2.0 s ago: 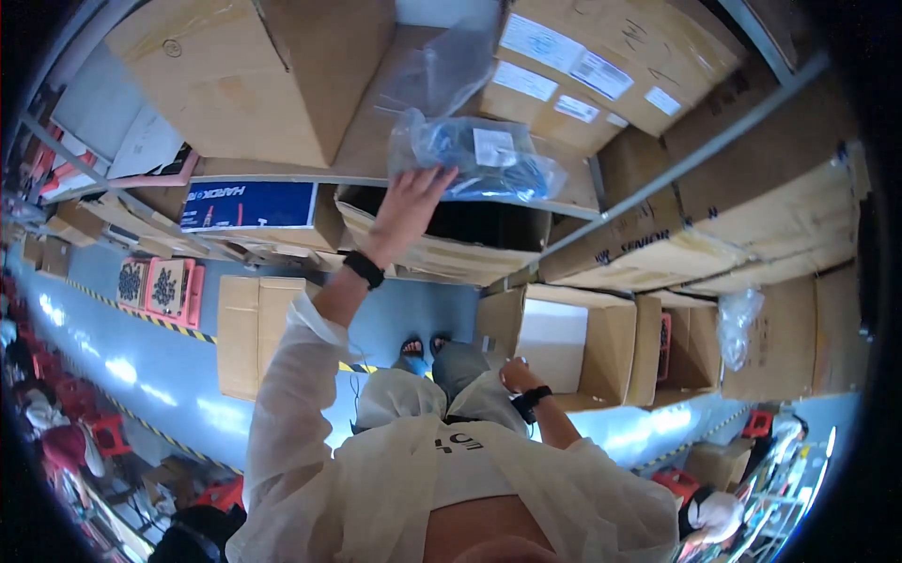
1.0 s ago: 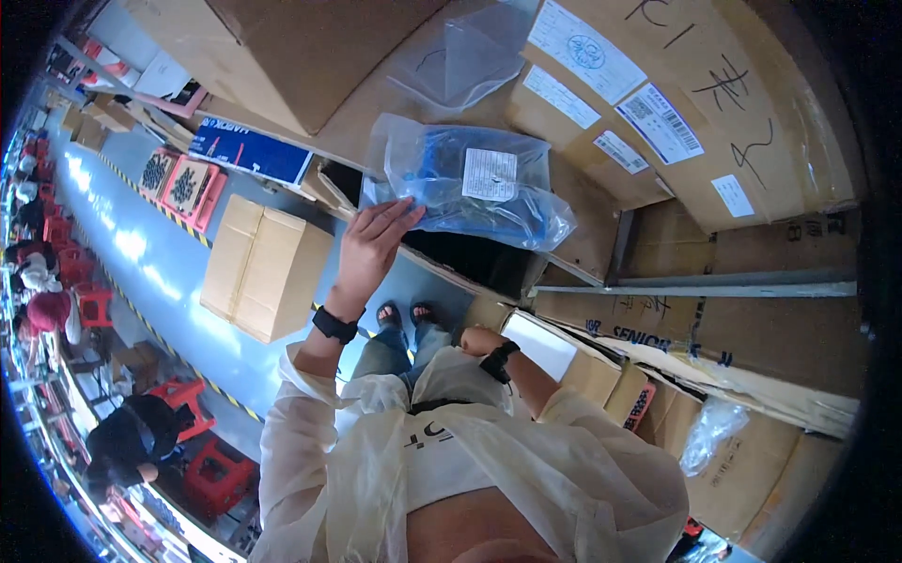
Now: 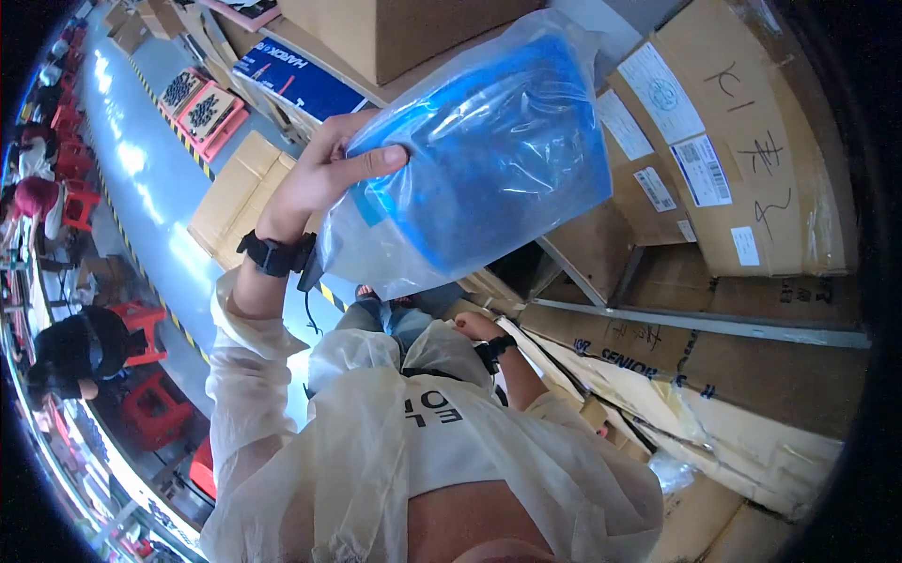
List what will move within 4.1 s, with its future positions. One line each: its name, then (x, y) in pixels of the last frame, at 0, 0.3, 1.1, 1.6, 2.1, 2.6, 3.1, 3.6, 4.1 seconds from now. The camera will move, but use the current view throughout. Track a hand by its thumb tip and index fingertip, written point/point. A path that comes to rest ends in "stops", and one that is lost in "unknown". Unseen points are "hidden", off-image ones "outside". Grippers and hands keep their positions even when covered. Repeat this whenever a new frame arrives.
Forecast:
clear plastic bag with blue contents: (472, 162) (446, 160) (306, 212) (146, 396) (140, 456) (151, 384) (315, 242) (316, 263) (310, 269)
left hand: (409, 155)/(417, 142) (391, 180)/(395, 159) (258, 245)/(268, 216) (152, 425)/(159, 407) (151, 477)/(155, 465) (153, 408)/(161, 400) (339, 315)/(333, 293) (271, 363)/(268, 356) (292, 333)/(297, 339)
right hand: (452, 328)/(459, 327) (450, 324)/(457, 323) (447, 318)/(449, 315) (402, 294)/(408, 287) (393, 294)/(398, 286) (397, 299)/(402, 292) (397, 243)/(346, 202) (423, 279)/(360, 221) (377, 297)/(334, 237)

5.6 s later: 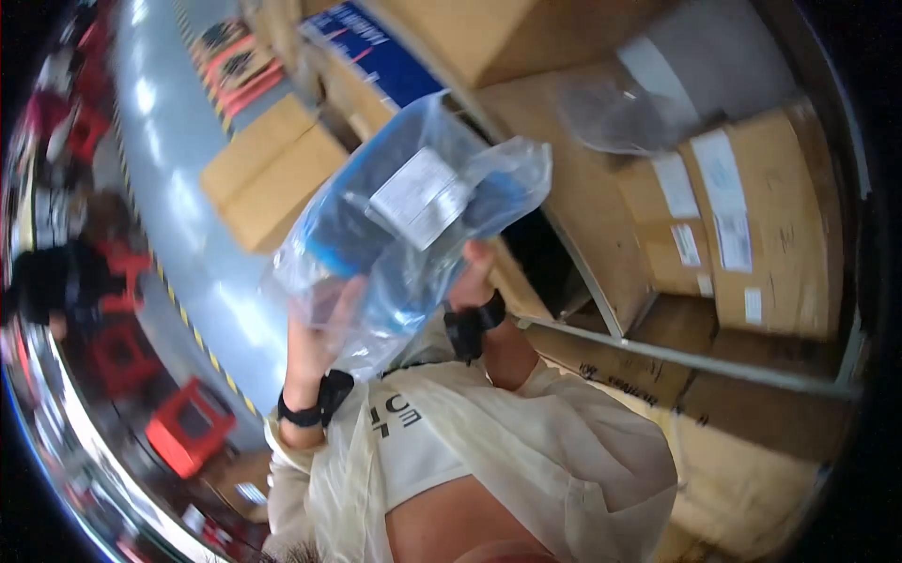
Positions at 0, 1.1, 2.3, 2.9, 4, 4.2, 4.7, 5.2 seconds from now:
clear plastic bag with blue contents: (409, 218) (618, 246) hidden hidden hidden hidden hidden hidden
left hand: (354, 286)/(356, 298) (501, 205)/(515, 169) (107, 498)/(96, 481) unknown
right hand: (475, 242)/(432, 204) (486, 270)/(498, 222) (89, 386)/(85, 394) (65, 407)/(67, 416) (63, 395)/(62, 396) (58, 390)/(56, 383) (77, 428)/(72, 427) (66, 400)/(65, 395)

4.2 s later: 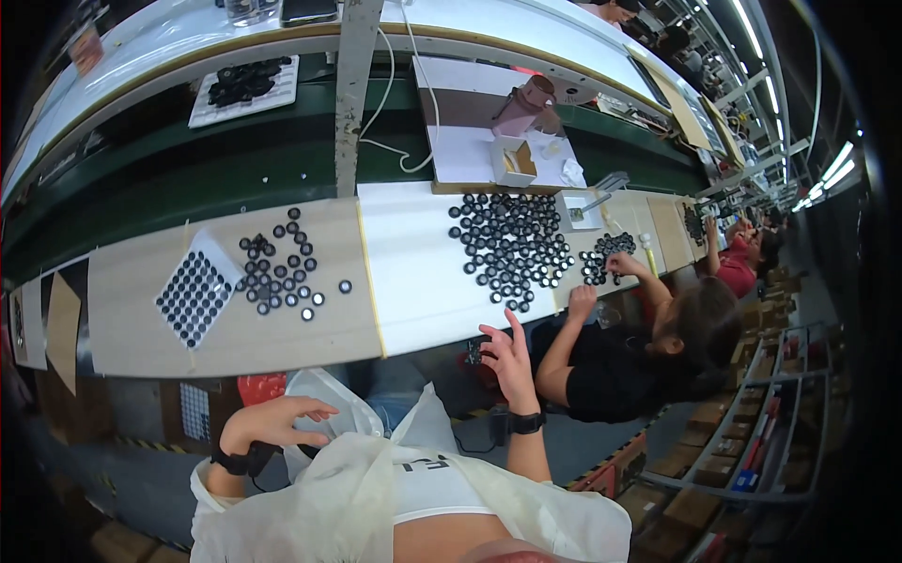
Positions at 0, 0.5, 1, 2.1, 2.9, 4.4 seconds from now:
left hand: (327, 439)/(339, 409) (209, 315)/(218, 294) (187, 308)/(188, 281) (90, 422)/(82, 415) (105, 418)/(107, 416) (233, 288)/(234, 261)
right hand: (492, 343)/(501, 316) (390, 294)/(401, 254) (454, 291)/(461, 271) (486, 454)/(520, 434) (426, 335)/(455, 297) (242, 277)/(255, 254)

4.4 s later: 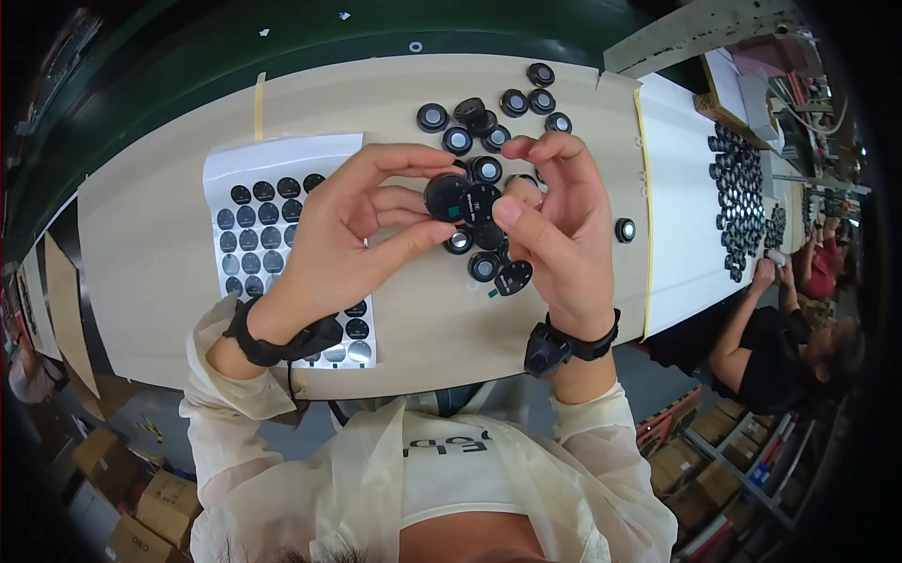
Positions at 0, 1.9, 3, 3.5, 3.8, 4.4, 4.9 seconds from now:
round black plastic part: (447, 197) (442, 204) (271, 53) stops
round black plastic part: (433, 117) (433, 117) (416, 107) (434, 215) (433, 218) (442, 213) (440, 210)
round black sticker with green tab: (481, 204) (448, 208) hidden hidden hidden hidden hidden
round black sticker with green tab: (513, 277) hidden (522, 164) (454, 217) (457, 216) (449, 211) (446, 208)
left hand: (441, 232)/(443, 159) (425, 205)/(430, 172) (417, 122)/(437, 97) (435, 225)/(454, 181) (434, 254)/(445, 194) (433, 243)/(437, 177) (429, 238)/(433, 176)
right hand: (502, 212)/(529, 149) (454, 201)/(488, 147) (535, 167)/(577, 115) (482, 214)/(523, 134) (477, 217)/(516, 144) (471, 216)/(516, 148) (465, 206)/(513, 156)

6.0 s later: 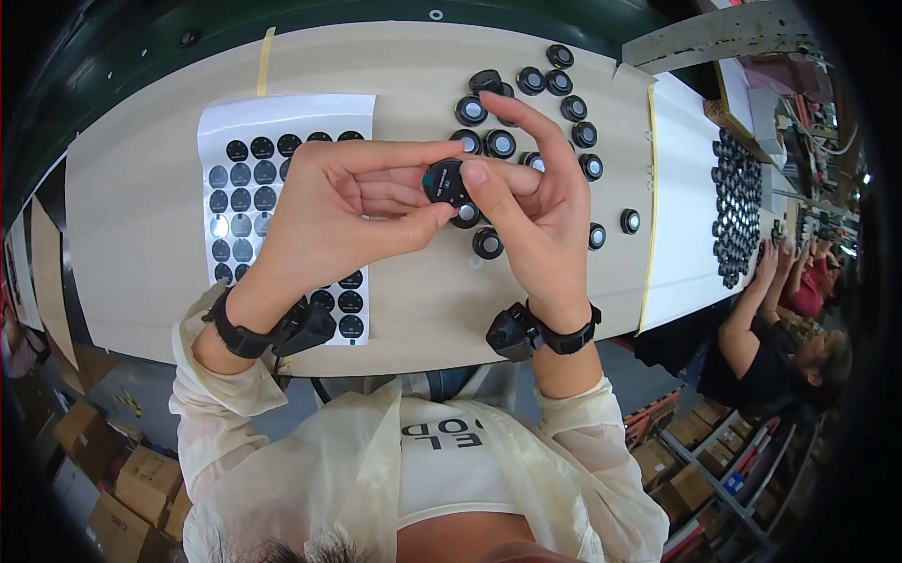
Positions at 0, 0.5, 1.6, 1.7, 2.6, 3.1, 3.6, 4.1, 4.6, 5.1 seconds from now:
white sheet of round black stickers: (286, 220) (286, 220) (332, 283) (328, 285) (334, 293) (315, 275) stops
round black plastic part: (447, 183) (256, 25) hidden hidden hidden hidden hidden hidden hidden hidden
round black plastic part: (433, 191) (433, 191) (433, 191) (433, 191) (433, 191) (433, 191) (445, 148) (417, 130) (427, 129) (457, 154)
round black sticker with green tab: hidden hidden hidden hidden hidden (566, 146) (561, 133) (520, 158) (504, 201) (499, 159)
round black sticker with green tab: hidden hidden hidden hidden hidden (587, 111) (538, 97) (538, 96) (511, 123) hidden
left hand: (437, 213)/(457, 150) (264, 55)/(281, 8) (359, 223)/(344, 205) (359, 223)/(349, 202) (381, 235)/(371, 205) (353, 190)/(355, 153) (432, 177)/(455, 142) (416, 156)/(427, 99) (426, 161)/(435, 97) (445, 189)/(451, 116)
right hand: (477, 168)/(489, 109) (459, 167)/(486, 99) (439, 210)/(446, 108) (433, 227)/(426, 120) (401, 218)/(406, 103) (558, 180)/(613, 97) (580, 146)/(584, 83) (546, 166)/(571, 80) (531, 197)/(565, 80) (518, 174)/(529, 111)

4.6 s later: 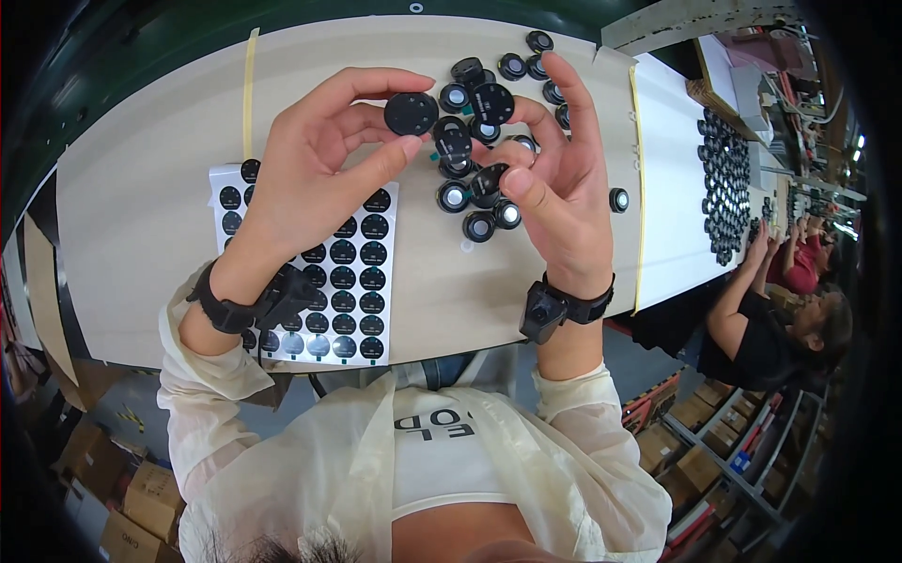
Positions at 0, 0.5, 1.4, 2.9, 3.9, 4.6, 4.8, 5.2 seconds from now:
round black plastic part: (410, 114) (440, 137) (447, 148) hidden hidden hidden hidden hidden
round black plastic part: (467, 69) (467, 69) (467, 69) (467, 69) (418, 151) (460, 148) stops
round black sticker with green tab: (489, 180) (482, 140) (453, 149) hidden hidden hidden hidden hidden
round black sticker with green tab: (492, 104) hidden hidden (531, 108) (483, 153) (466, 150) stops
left hand: (411, 145)/(416, 84) (431, 172)/(433, 101) unknown
right hand: (515, 173)/(542, 61) (501, 151)/(509, 93) (471, 154)/(502, 108) (553, 124)/(579, 87) (500, 166)/(529, 99) (491, 165)/(537, 121) (491, 162)/(534, 120) (492, 164)/(535, 127)

